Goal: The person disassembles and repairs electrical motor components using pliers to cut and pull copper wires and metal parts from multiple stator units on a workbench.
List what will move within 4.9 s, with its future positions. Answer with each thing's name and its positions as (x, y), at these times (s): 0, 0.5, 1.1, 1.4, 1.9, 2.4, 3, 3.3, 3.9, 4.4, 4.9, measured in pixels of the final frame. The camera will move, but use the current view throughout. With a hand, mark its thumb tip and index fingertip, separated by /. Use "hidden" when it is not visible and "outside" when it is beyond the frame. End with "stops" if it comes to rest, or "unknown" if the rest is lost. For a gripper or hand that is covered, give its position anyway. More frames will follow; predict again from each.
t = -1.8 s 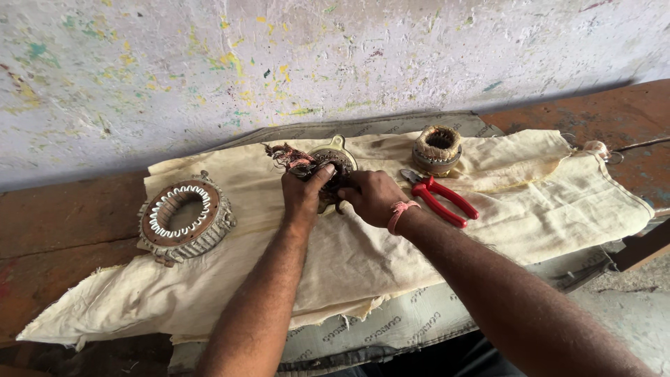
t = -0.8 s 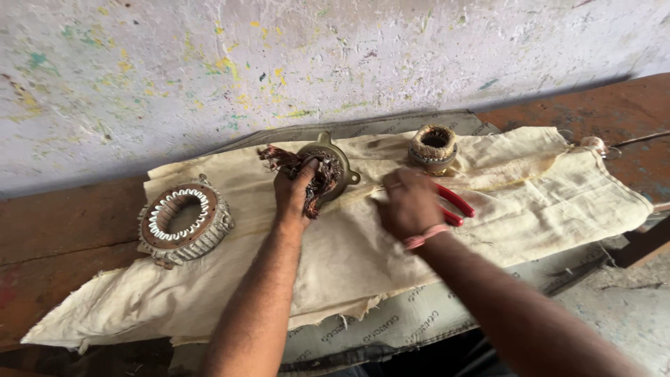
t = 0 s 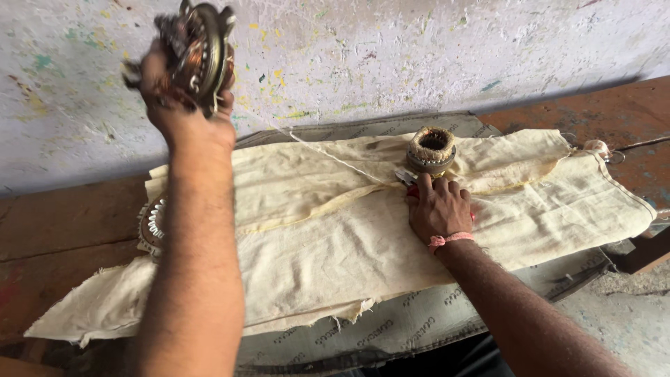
small stator with loose copper wires: (197, 58) (349, 181) stops
red-handled cutting pliers: (411, 186) (411, 186) (411, 186) (413, 198) (414, 188) (388, 203) (388, 180) (381, 177) (371, 176) (379, 180) (385, 185)
left hand: (154, 38)/(196, 35) (340, 167)/(316, 165) (360, 225)/(348, 171) (347, 183)/(337, 173) stops
right hand: (410, 197)/(423, 183) (411, 201)/(423, 182) (423, 199)/(430, 180) (423, 215)/(440, 189) (426, 202)/(435, 199) (400, 217)/(408, 224) (412, 185)/(406, 171) (404, 182)/(400, 168) (387, 172)/(386, 159) (407, 189)/(401, 162) (410, 196)/(406, 177)

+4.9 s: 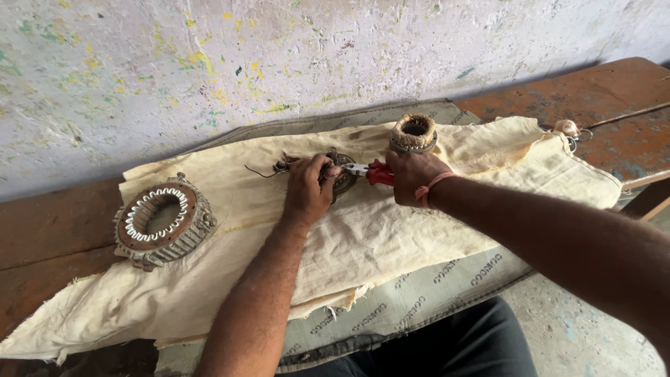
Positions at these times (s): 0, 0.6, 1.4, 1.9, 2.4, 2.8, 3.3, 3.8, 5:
small stator with loose copper wires: (340, 172) (339, 174) (340, 173) (345, 173) (355, 174) (344, 175) stops
left hand: (337, 170)/(331, 165) (340, 169)/(332, 166) (336, 170)/(330, 168) (349, 178)/(341, 154) (344, 175)/(342, 170) (337, 165)/(331, 155) (308, 164)/(311, 160) (337, 187)/(324, 148) (336, 182)/(332, 153)
right hand: (400, 184)/(394, 166) (395, 165)/(393, 155) (395, 179)/(390, 156) (383, 192)/(398, 168) (385, 193)/(402, 174) (384, 193)/(402, 174) (384, 193)/(401, 174) (389, 196)/(399, 178) (394, 176)/(400, 164)

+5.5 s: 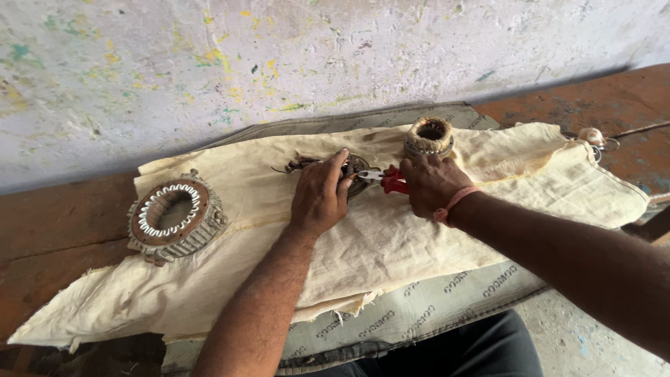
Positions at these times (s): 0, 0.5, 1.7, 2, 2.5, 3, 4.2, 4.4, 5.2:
small stator with loose copper wires: (353, 175) (357, 174) (358, 174) (355, 174) (352, 176) (356, 177) (369, 178) (356, 174) (351, 174)
red-handled cutting pliers: (390, 179) (397, 180) (379, 148) (378, 157) (387, 180) (396, 175) (435, 183) stops
left hand: (348, 178)/(344, 149) (350, 178)/(345, 152) (346, 178)/(346, 157) (347, 178)/(345, 156) (349, 179)/(346, 155) (351, 180)/(346, 156) (355, 176)/(353, 168) (342, 165)/(339, 157) (347, 187)/(339, 161)
right hand: (412, 192)/(404, 163) (409, 187)/(406, 162) (403, 143)/(393, 130) (387, 152)/(381, 134) (408, 192)/(404, 169) (409, 189)/(411, 172) (379, 193)/(378, 161) (376, 194)/(378, 163) (382, 189)/(383, 162)

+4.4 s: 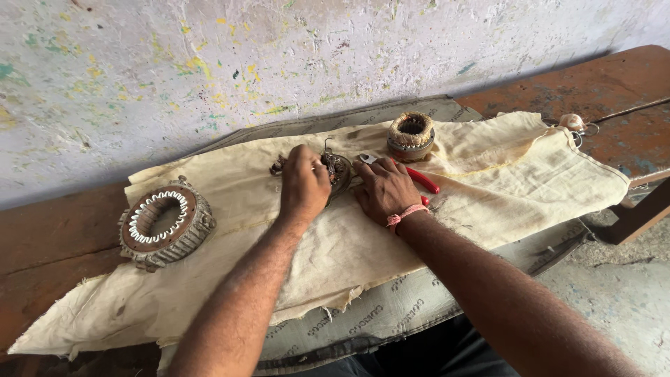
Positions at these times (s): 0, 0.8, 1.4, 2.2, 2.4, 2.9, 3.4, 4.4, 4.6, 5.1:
red-handled cutting pliers: (410, 176) (410, 176) (385, 173) (362, 164) (354, 162) (339, 150) (356, 163) (414, 175) stops
left hand: (322, 165)/(319, 157) (328, 186)/(318, 161) (319, 184)/(317, 160) (321, 184)/(322, 165) (320, 183)/(320, 163) (319, 185)/(321, 161) (322, 184)/(322, 159) (338, 174)/(334, 175) (335, 178)/(338, 174) (315, 170)/(311, 165)
right hand: (358, 192)/(358, 160) (363, 186)/(361, 159) (392, 188)/(406, 164) (383, 165)/(390, 154) (379, 162)/(378, 149) (394, 148)/(357, 133) (376, 163)/(383, 146) (369, 195)/(361, 167) stops

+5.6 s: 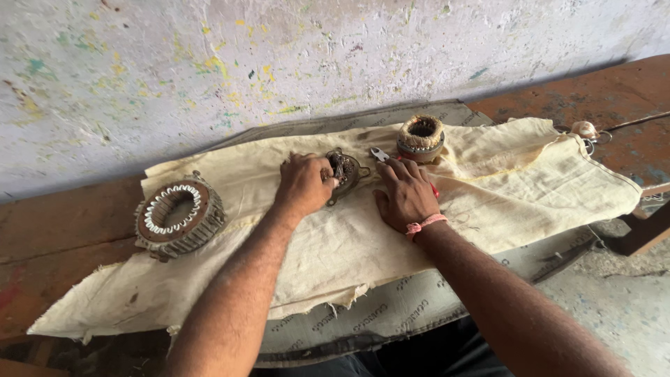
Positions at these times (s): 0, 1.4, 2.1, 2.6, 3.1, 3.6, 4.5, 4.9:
red-handled cutting pliers: (388, 161) (388, 161) (389, 166) (390, 144) (373, 164) (372, 164) (373, 173) (380, 174)
left hand: (339, 185)/(332, 176) (335, 177)/(332, 178) (333, 178)/(328, 174) (330, 175)/(330, 172) (330, 174)/(327, 173) (332, 175)/(331, 173) (328, 176)/(326, 167) (327, 172)/(323, 170)
right hand: (378, 193)/(378, 162) (370, 203)/(362, 170) (389, 188)/(397, 168) (397, 145)/(393, 151) (395, 173)/(397, 160) (397, 175)/(394, 161) (376, 194)/(387, 172) (381, 196)/(389, 174)

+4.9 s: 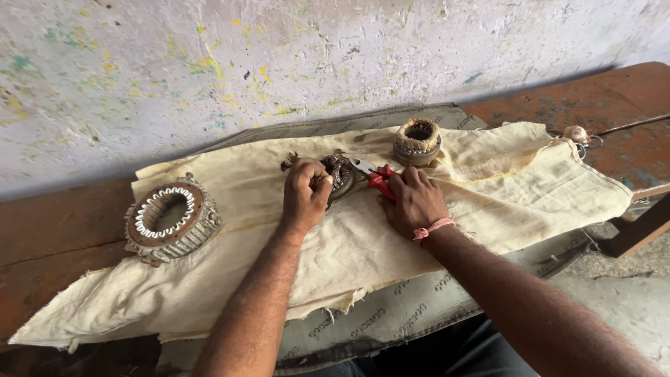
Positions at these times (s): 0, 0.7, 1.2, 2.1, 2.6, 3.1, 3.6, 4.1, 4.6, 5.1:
red-handled cutting pliers: (381, 179) (380, 180) (381, 183) (382, 182) (391, 182) (391, 182) (391, 182) (386, 182) (384, 160) (385, 163)
left hand: (327, 177)/(323, 174) (324, 172)/(313, 157) (330, 203)/(311, 158) (316, 167)/(301, 152) (334, 178)/(315, 173) (333, 176)/(315, 178) (331, 174)/(315, 174) (325, 173)/(314, 177) (319, 174)/(311, 170) (332, 216)/(331, 155)
right hand: (381, 200)/(389, 179) (382, 200)/(390, 180) (384, 205)/(390, 183) (383, 203)/(392, 184) (382, 225)/(382, 209) (405, 368)/(398, 350) (424, 369)/(408, 349) (395, 196)/(402, 191) (380, 180)/(382, 172) (383, 178)/(381, 175)

